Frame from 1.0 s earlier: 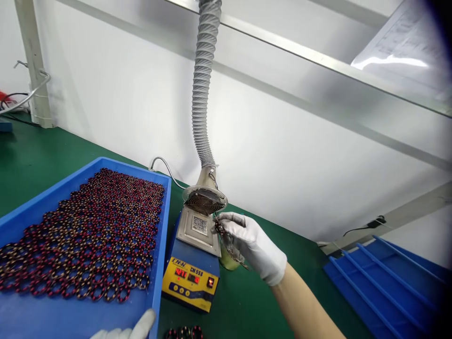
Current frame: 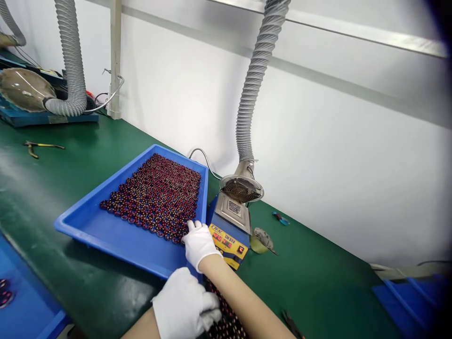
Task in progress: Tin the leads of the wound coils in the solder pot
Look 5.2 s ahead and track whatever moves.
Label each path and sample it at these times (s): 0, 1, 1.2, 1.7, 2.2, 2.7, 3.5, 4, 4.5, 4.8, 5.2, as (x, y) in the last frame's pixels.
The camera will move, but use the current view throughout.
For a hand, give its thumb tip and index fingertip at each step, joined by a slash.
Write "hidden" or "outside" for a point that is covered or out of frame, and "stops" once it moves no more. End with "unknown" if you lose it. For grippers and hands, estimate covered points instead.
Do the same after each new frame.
wound coil with red and copper wire: hidden (284, 277) (312, 267) (287, 266) (292, 261) (277, 254) (285, 263) (287, 267) (283, 267) (285, 263) (282, 270)
left hand: (217, 312)/(210, 309) (282, 282)/(279, 279) (308, 276)/(317, 270) (281, 267)/(288, 254) (287, 263)/(289, 256) (272, 256)/(288, 256) (252, 244)/(266, 240) (278, 269)/(295, 266) (269, 258)/(283, 261) (270, 275)/(293, 250) (267, 250)/(274, 254)
right hand: (187, 243)/(186, 243) (311, 270)/(300, 259) (319, 270)/(300, 257) (293, 272)/(294, 258) (332, 271)/(322, 260) (260, 256)/(259, 241) (299, 271)/(284, 250) (292, 271)/(276, 249) (294, 268)/(279, 248) (299, 267)/(286, 257) (295, 269)/(274, 248)

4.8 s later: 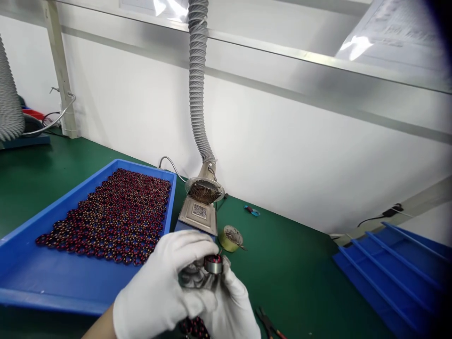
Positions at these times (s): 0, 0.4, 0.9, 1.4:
wound coil with red and copper wire: (213, 264) (205, 273) (207, 274) (211, 264)
left hand: (201, 282)/(216, 249) (193, 255)/(194, 259) (195, 267)/(205, 269) (190, 269)/(206, 271)
right hand: (226, 264)/(218, 256) (216, 269)/(205, 250) (213, 268)/(205, 251) (210, 264)/(216, 255)

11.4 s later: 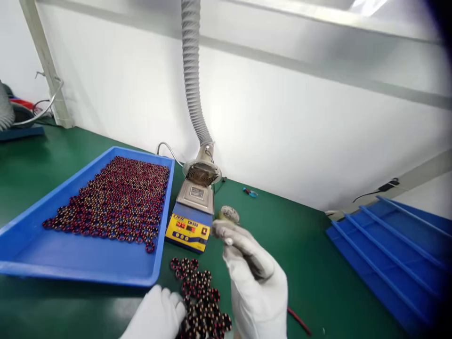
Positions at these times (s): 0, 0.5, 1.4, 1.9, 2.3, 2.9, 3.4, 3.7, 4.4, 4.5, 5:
wound coil with red and copper wire: hidden (224, 235) (204, 231) (200, 230) (197, 231) (200, 230) (202, 235) (197, 237) (207, 227) (198, 226) (202, 231)
left hand: (175, 310)/(181, 310) (208, 244)/(212, 232) (196, 230)/(209, 224) (194, 231)/(207, 217) (176, 212)/(186, 216) (181, 222)/(190, 213) (180, 223)/(187, 214) (179, 230)/(188, 228) (183, 223)/(189, 210) (196, 228)/(202, 211) (191, 224)/(192, 211)
right hand: (227, 249)/(225, 234) (226, 232)/(219, 223) (235, 219)/(230, 219) (207, 228)/(199, 215) (204, 225)/(196, 219) (211, 231)/(200, 219) (207, 231)/(200, 219) (202, 221)/(194, 221) (202, 232)/(213, 228) (199, 237)/(206, 237) (199, 239)/(203, 242)

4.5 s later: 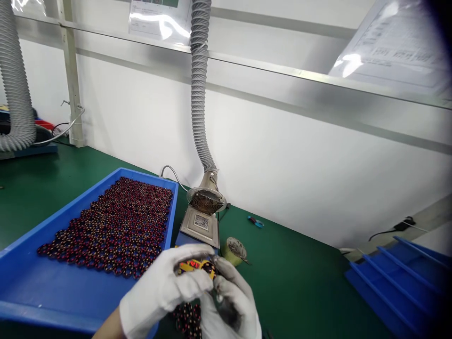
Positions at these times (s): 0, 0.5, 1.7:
wound coil with red and copper wire: (208, 270) (213, 277) (201, 282)
left hand: (207, 274)/(213, 253) (201, 267)/(201, 251) (204, 264)/(204, 252)
right hand: (207, 283)/(218, 285) (208, 285)/(214, 293) (198, 289)/(203, 295)

